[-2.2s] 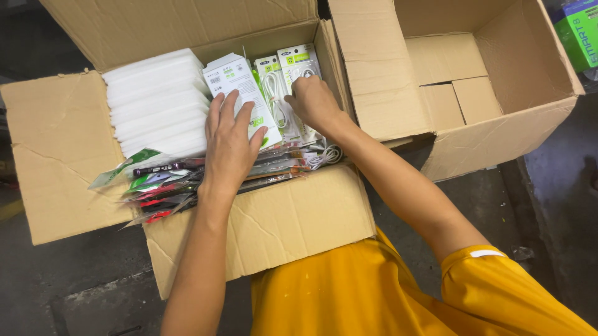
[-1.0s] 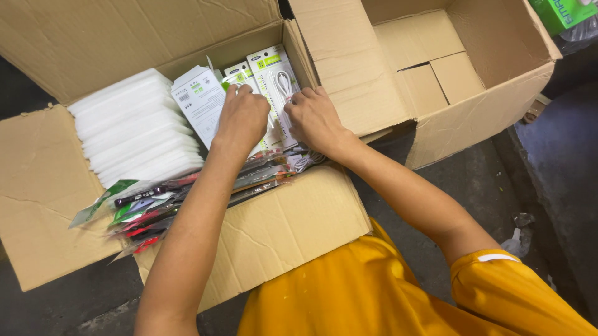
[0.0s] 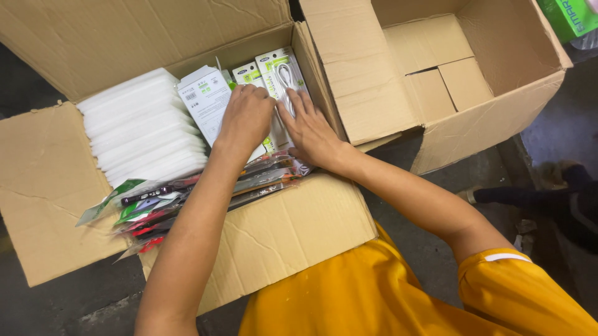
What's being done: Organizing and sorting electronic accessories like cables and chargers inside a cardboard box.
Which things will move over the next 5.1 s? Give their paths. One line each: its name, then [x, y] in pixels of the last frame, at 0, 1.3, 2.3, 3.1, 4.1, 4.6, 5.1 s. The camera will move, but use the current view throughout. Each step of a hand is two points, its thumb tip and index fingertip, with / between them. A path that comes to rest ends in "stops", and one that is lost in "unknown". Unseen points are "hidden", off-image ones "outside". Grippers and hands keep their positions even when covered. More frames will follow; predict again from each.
stack of flat white charger cartons: [210, 105] [210, 105] [210, 105] [219, 118] [242, 93] [288, 86] [287, 85]
white retail pack of USB cable: [255, 98] [254, 100] [259, 98] [258, 105] [265, 109] [268, 112] [262, 107]
left hand: [266, 109]/[270, 107] [261, 131]/[266, 106] [264, 126]/[269, 104] [213, 109]/[198, 90] [233, 107]/[217, 89] [267, 108]/[268, 96] [270, 120]/[256, 94]
right hand: [294, 151]/[281, 102] [303, 139]/[304, 135] [304, 140]/[296, 129] [286, 153]/[280, 123] [258, 104]/[258, 92] [299, 91]/[300, 56] [297, 92]/[302, 55]

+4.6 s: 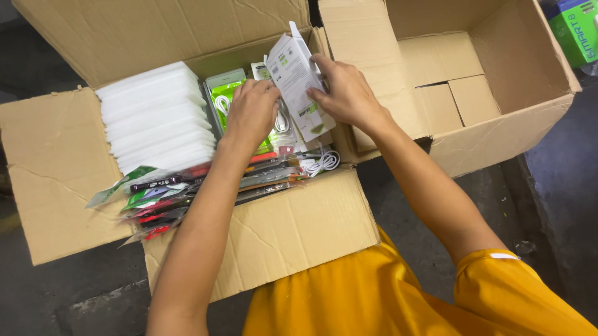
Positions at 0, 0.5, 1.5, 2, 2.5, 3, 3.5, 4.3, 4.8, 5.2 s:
stack of flat white charger cartons: [299, 86] [298, 85] [306, 81] [308, 81] [286, 85] [282, 85] [233, 98] [210, 103] stops
green tray with charger and cable: [230, 107] [230, 107] [230, 107] [230, 107] [230, 107] [230, 107] [230, 107] [230, 107] [239, 108] [271, 88]
white retail pack of USB cable: [278, 110] [271, 105] [275, 105] [279, 105] [265, 100] [265, 100] [265, 100] [265, 100] [265, 100] hidden
left hand: [276, 107]/[278, 95] [278, 120]/[266, 93] [260, 86]/[259, 76] [266, 73]/[273, 69] [247, 95]/[249, 86] [281, 101]/[250, 75] [219, 96]/[198, 83] [191, 100]/[174, 94] [187, 99]/[172, 94] [182, 99]/[169, 96]
right hand: [310, 91]/[313, 57] [307, 92]/[315, 57] [317, 83]/[327, 60] [319, 85]/[328, 62] [298, 89]/[306, 62] [303, 87]/[302, 67] [302, 128]/[298, 104] [260, 128]/[270, 129] [266, 124]/[269, 128] [299, 102]/[302, 110]

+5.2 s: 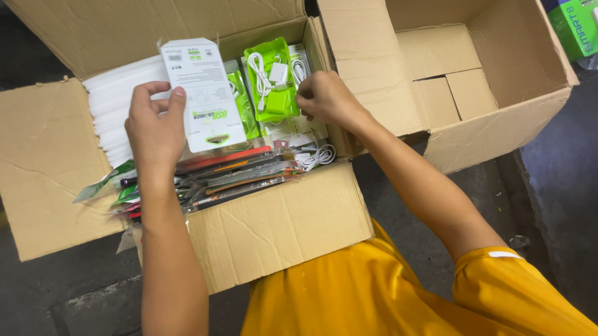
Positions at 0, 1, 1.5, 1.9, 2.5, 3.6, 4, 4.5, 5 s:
stack of flat white charger cartons: [204, 95] [286, 81] [291, 78] [289, 82] [292, 78] [289, 83] [291, 85] [293, 86] [308, 89]
green tray with charger and cable: [271, 81] [267, 96] stops
green tray with coiled cable: [243, 105] [243, 105] [243, 105] [243, 105] [231, 112] [230, 111] [230, 110] [231, 98] [285, 79]
left hand: [180, 92]/[166, 89] [268, 82]/[257, 76] [275, 94]/[259, 90] [272, 144]/[271, 144] [227, 125]/[230, 116] [247, 128]/[232, 109] [249, 127]/[230, 107] [244, 115]/[228, 87] [287, 104]/[275, 78]
right hand: [299, 97]/[301, 105] [300, 90]/[302, 78] [286, 115]/[279, 79] [286, 109]/[276, 80] [276, 108]/[270, 97] [284, 110]/[281, 101] [285, 112]/[281, 102] [291, 104]/[286, 94] [290, 94]/[300, 59]

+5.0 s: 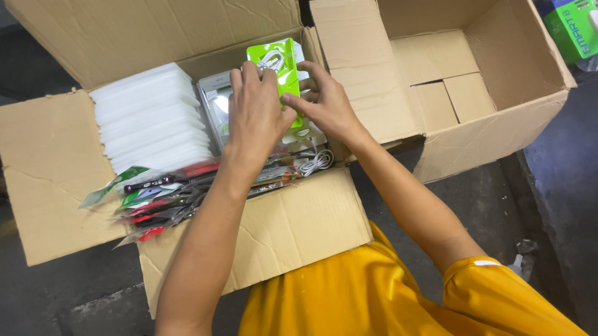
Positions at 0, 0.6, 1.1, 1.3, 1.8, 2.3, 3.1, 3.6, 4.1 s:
stack of flat white charger cartons: [304, 93] [303, 128] [302, 131] stops
green tray with coiled cable: [277, 82] [295, 80] [294, 80] [294, 81] [291, 82] [292, 84] [294, 88] [287, 83] [264, 89]
left hand: [284, 108]/[272, 83] [224, 81]/[224, 74] [245, 133]/[242, 103] [251, 149]/[245, 96] [248, 151]/[246, 100] [247, 139]/[248, 105] [264, 109]/[262, 109] [250, 81]/[247, 82] [241, 76]/[247, 73]
right hand: [286, 99]/[296, 65] [308, 88]/[312, 63] [307, 89]/[311, 65] [307, 91]/[311, 67] [306, 92]/[310, 67] [307, 93]/[312, 67] [309, 94]/[311, 69] [306, 90]/[307, 63] [283, 97]/[283, 72]

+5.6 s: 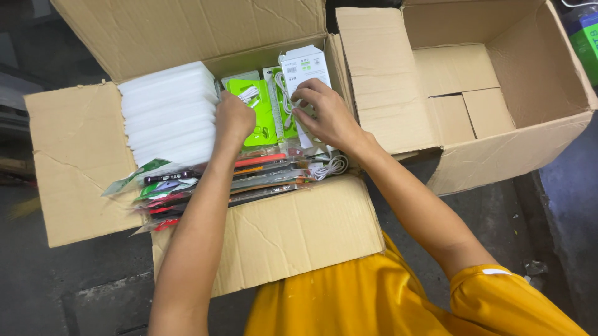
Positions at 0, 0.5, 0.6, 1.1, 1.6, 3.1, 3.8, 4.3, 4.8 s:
stack of flat white charger cartons: [307, 91] [309, 91] [308, 90] [314, 96] [320, 93] [225, 82] [247, 109] [245, 114] [240, 112]
green tray with coiled cable: [252, 112] [254, 115] [253, 115] [257, 113] [252, 131] [252, 131] hidden hidden hidden
left hand: [240, 107]/[229, 99] [244, 120]/[234, 95] [247, 123]/[239, 96] [273, 136]/[246, 94] [314, 107]/[290, 96] [224, 99]/[199, 78] [234, 120]/[224, 106] [271, 147]/[274, 111] [274, 149]/[266, 108]
right hand: [294, 111]/[293, 100] [298, 111]/[296, 102] [298, 110]/[296, 101] [322, 103]/[324, 86] [319, 113]/[322, 88] [286, 146]/[277, 123] [277, 143]/[274, 124] [283, 140]/[280, 125] [309, 117]/[306, 99]

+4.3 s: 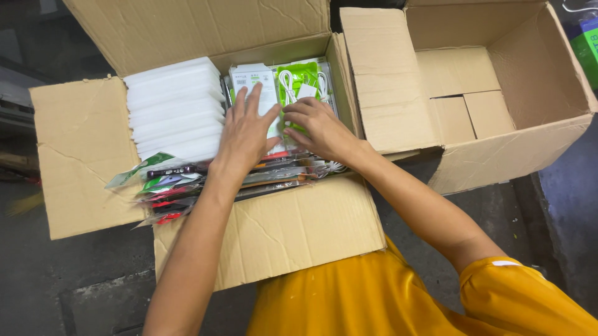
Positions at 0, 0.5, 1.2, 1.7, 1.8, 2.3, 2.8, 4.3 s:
stack of flat white charger cartons: [255, 105] [252, 102] [257, 90] stops
green tray with charger and cable: [298, 93] [299, 97] [303, 96] [303, 91] [301, 88] [261, 96] [246, 103] [244, 104]
white retail pack of USB cable: [323, 91] [323, 91] [323, 91] [323, 91] [323, 91] [323, 91] [323, 91] [353, 92]
white retail pack of USB cable: hidden hidden hidden [292, 89] [292, 89] [292, 89] [292, 89] [312, 96]
left hand: [275, 142]/[280, 106] [279, 144]/[272, 103] [289, 108]/[280, 111] [282, 101]/[279, 100] [277, 99]/[275, 98] [241, 110]/[238, 112] [231, 110]/[222, 110] [302, 95]/[300, 88]
right hand: [288, 134]/[285, 120] [315, 112]/[312, 94] [323, 105]/[323, 85] [321, 100]/[328, 73] [319, 95]/[328, 69] [283, 103]/[285, 86] [283, 102]/[281, 92] [336, 105]/[324, 93]

